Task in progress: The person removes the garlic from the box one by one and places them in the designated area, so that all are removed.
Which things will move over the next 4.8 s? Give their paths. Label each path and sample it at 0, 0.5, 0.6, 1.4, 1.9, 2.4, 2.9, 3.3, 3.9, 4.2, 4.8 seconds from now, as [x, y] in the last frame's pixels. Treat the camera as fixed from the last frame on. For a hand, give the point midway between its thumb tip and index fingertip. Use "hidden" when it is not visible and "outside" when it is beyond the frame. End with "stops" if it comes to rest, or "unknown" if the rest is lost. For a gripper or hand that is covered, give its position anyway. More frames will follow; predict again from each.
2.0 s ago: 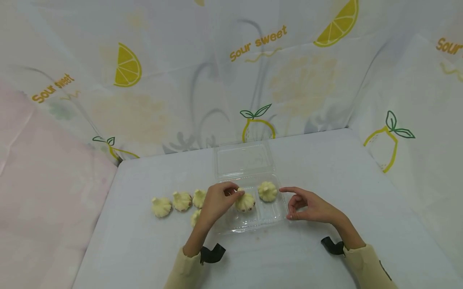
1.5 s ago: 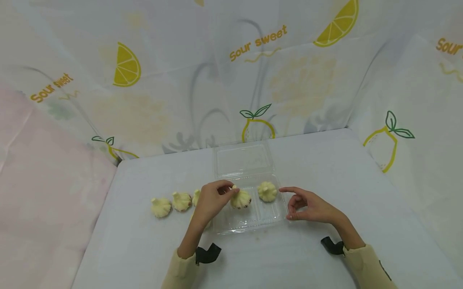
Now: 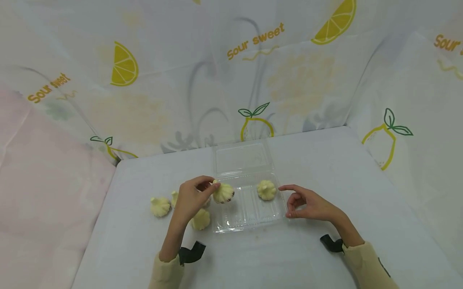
white garlic bulb: [224, 193] [215, 191] [213, 191] [202, 193] [199, 197] [190, 198] [185, 202] [182, 204] [180, 210] [180, 214] [180, 219]
left hand: [212, 185] [202, 184] [200, 184] [187, 187] [182, 190] [176, 192] [171, 195] [169, 197] [167, 203] [168, 206] [169, 211]

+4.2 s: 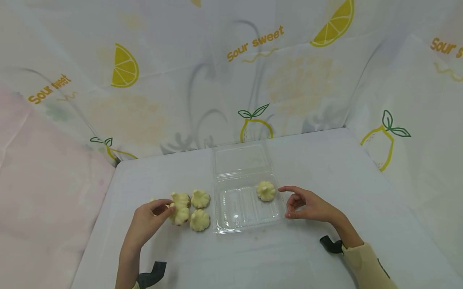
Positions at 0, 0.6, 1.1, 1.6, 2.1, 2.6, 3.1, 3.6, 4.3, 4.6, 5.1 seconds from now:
left hand: [168, 207] [169, 211] [169, 214] [169, 215] [170, 214] [172, 209] [184, 203] [196, 197] [214, 193] [220, 192] [230, 190]

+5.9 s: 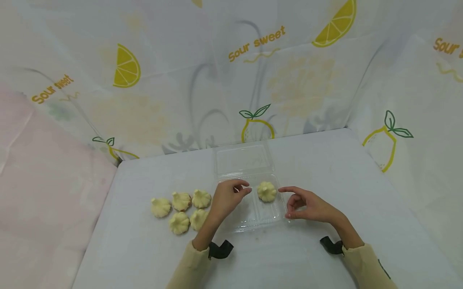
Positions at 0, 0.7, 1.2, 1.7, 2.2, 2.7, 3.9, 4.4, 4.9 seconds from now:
white garlic bulb: [267, 192] [267, 192] [267, 192] [268, 192] [268, 194] [265, 194] [252, 195] [243, 193] [234, 193]
left hand: [245, 189] [252, 190] [258, 191] [260, 190] [258, 189] [256, 188] [241, 189] [232, 188] [222, 188]

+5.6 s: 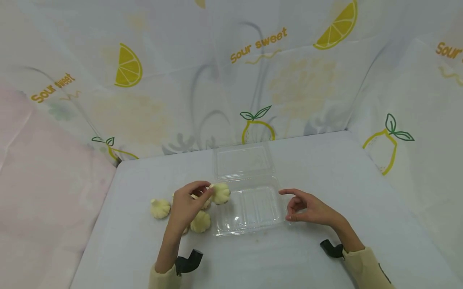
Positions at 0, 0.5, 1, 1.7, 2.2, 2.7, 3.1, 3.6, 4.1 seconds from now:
white garlic bulb: [221, 193] [209, 194] [198, 197] [175, 203] [164, 210] [159, 218] [159, 223] [159, 228] [160, 228]
left hand: [206, 189] [194, 190] [180, 194] [157, 201] [145, 206] [143, 213] [143, 218] [145, 221] unknown

